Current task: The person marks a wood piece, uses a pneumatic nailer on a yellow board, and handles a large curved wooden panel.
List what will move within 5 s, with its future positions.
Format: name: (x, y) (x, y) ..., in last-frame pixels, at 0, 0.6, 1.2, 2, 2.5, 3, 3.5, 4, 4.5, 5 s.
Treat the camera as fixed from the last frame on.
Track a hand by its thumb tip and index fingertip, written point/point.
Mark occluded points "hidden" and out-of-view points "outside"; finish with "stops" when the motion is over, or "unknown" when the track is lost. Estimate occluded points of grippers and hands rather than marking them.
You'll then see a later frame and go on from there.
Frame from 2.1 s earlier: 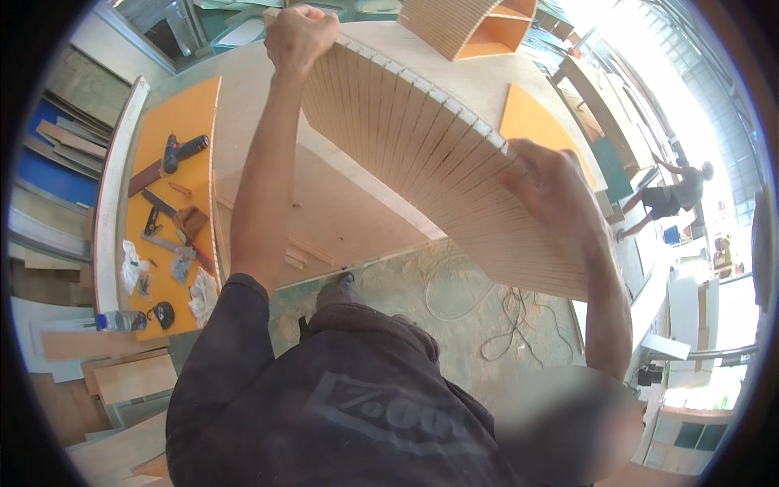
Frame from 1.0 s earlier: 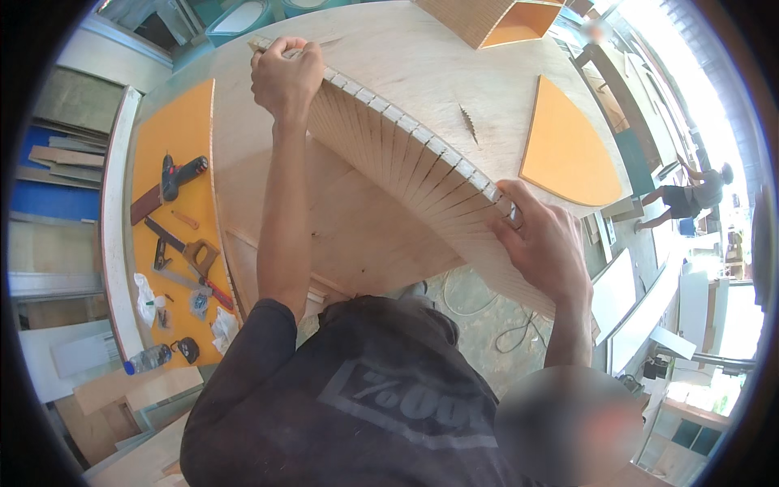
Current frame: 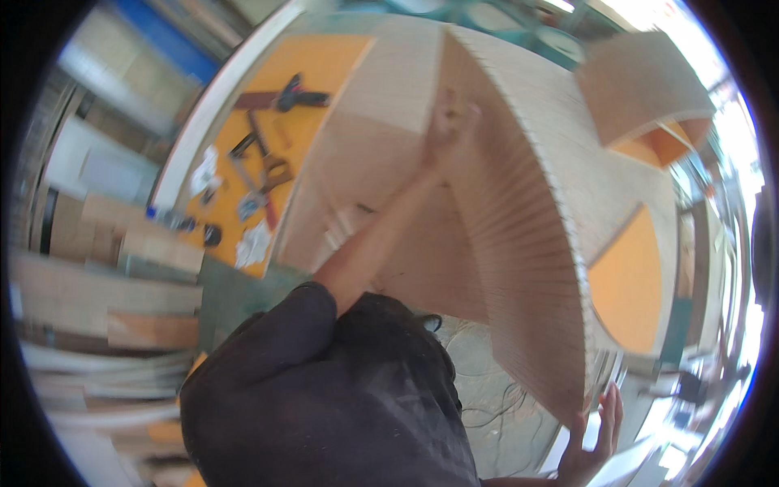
large kerf-cut plywood panel with one yellow face: (517, 231) (511, 213) (511, 213) (511, 213) (511, 213) (511, 213) (511, 213) (505, 207) (513, 203) (523, 215)
white sanding block with maroon sandpaper: (256, 101) (256, 101) (256, 101) (240, 102) (251, 98) (409, 57) (631, 258) (575, 207) (455, 41) (454, 39)
left hand: (479, 121)/(457, 101) (309, 211)/(310, 212) (318, 181)/(322, 195) (268, 91)/(262, 95) (259, 85)/(247, 94) (340, 115)/(355, 76) (417, 29)/(428, 34) (451, 38)/(455, 47) (456, 44)/(470, 52) (473, 49)/(473, 51)
right hand: (587, 409)/(609, 388) (445, 336)/(450, 335) (446, 347)/(450, 342) (426, 338)/(432, 338) (420, 360)/(424, 360) (440, 158)/(493, 128) (582, 312)/(633, 251) (551, 283)/(569, 220) (451, 55)/(460, 26) (458, 57)/(466, 28)

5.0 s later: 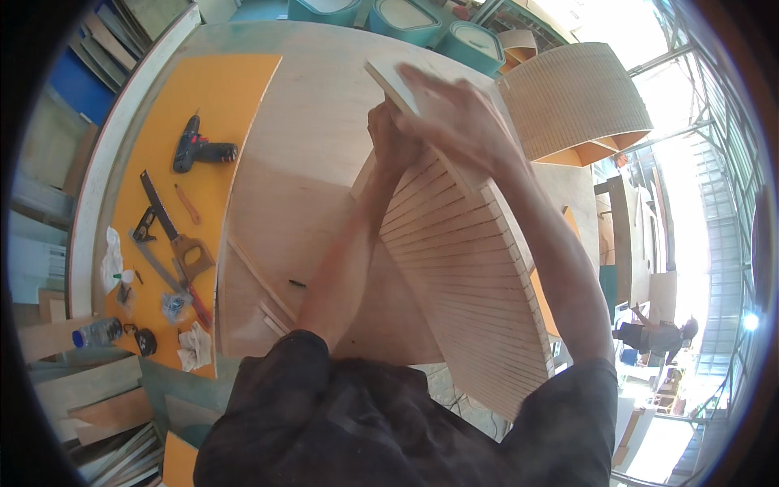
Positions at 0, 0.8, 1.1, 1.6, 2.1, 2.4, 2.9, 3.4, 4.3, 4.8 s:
large kerf-cut plywood panel with one yellow face: (463, 268) (461, 277) (457, 278) (454, 287) (468, 324) (484, 326) (469, 335) (470, 320) (479, 332) (492, 358)
white sanding block with maroon sandpaper: (424, 122) (488, 205) (555, 362) (556, 399) (564, 357) (575, 431) (579, 432) (576, 442) (594, 443) (513, 427)
left hand: (419, 99)/(414, 96) (393, 86)/(393, 93) (391, 87)/(387, 90) (372, 75)/(375, 77) (376, 66)/(357, 55) (473, 152)/(429, 82) (469, 146)/(417, 84) (462, 140)/(411, 81) (475, 139)/(423, 83) (520, 192)/(449, 122)
right hand: (415, 135)/(420, 78) (464, 227)/(470, 161) (527, 379)/(544, 335) (533, 411)/(548, 375) (504, 333)/(519, 276) (536, 419)/(551, 380) (541, 408)/(555, 370) (540, 420)/(553, 393) (564, 406)/(585, 366) (515, 421)/(508, 418)

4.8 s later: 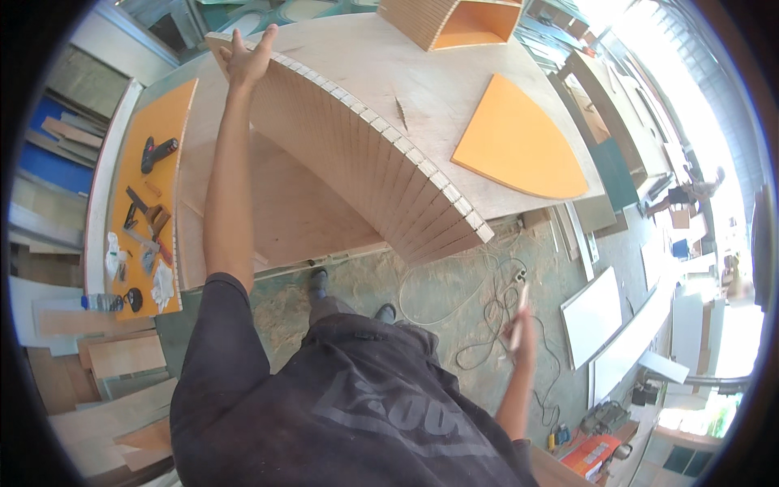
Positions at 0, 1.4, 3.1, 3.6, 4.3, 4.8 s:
white sanding block with maroon sandpaper: (520, 317) (269, 219) stops
left hand: (279, 26)/(235, 31) (280, 486)/(290, 484) outside outside (353, 416)/(349, 414) (338, 365)/(334, 364)
right hand: (525, 312)/(517, 313) (323, 227)/(323, 213) (432, 411)/(435, 408) (430, 418)/(433, 419) outside outside

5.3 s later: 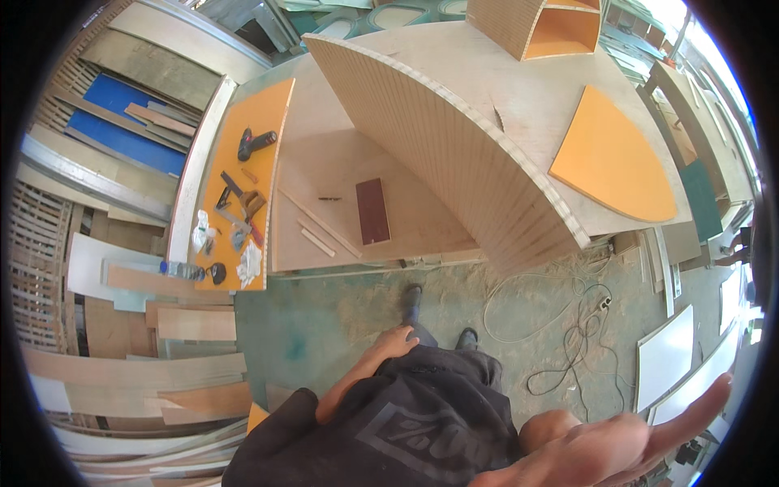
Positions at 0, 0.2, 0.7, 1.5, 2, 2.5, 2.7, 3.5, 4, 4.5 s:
large kerf-cut plywood panel with one yellow face: (438, 164) (438, 164) (438, 164) (438, 164) (438, 164) (425, 143) (425, 146) (443, 172) (429, 187) (422, 155)
left hand: (418, 338)/(410, 328) (415, 302)/(411, 286) (385, 179)/(386, 171) (373, 104)/(376, 109) (328, 75)/(331, 89) (311, 32)/(295, 46) (310, 34)/(311, 41) (301, 37)/(307, 42) (280, 47)/(288, 50) (285, 55)/(305, 49)
right hand: (661, 439)/(552, 370) (644, 392)/(420, 250) (531, 353)/(521, 338) (474, 370)/(479, 377) (581, 320)/(566, 338) (523, 268)/(553, 256) (531, 257)/(541, 253) (522, 263)/(533, 253) (525, 286)/(536, 259) (526, 278)/(535, 272)

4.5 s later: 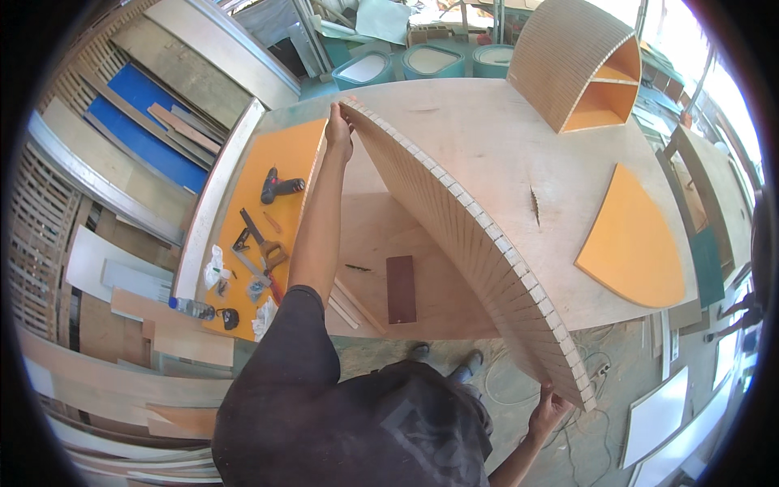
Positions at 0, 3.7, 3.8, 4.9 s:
large kerf-cut plywood panel with one yellow face: (469, 250) hidden (744, 203) (733, 239)

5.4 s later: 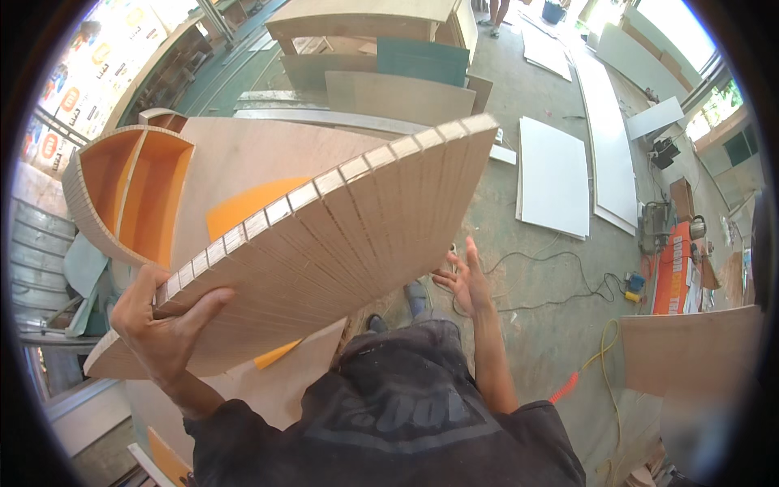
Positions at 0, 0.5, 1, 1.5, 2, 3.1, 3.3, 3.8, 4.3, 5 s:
large kerf-cut plywood panel with one yellow face: (323, 256) (320, 281) (333, 275) (325, 237) (330, 259) (346, 231) (347, 233) (357, 237) (352, 246) (345, 266)
left hand: (221, 292)/(173, 290) (265, 319)/(212, 328) (283, 316)/(232, 321) (264, 297)/(221, 315) (256, 301)/(216, 309) (350, 133)/(307, 163) (349, 132)/(306, 162) (350, 139)/(312, 169) (357, 142)/(314, 183) (316, 174)/(308, 177)
right hand: (468, 249)/(452, 242) (404, 249)/(410, 232) (399, 224)/(397, 205) (381, 216)/(382, 195) (392, 216)/(387, 206) (392, 195)/(382, 192) (389, 192)/(381, 189) (391, 193)/(381, 194) (391, 200)/(381, 201) (389, 198)/(384, 200)

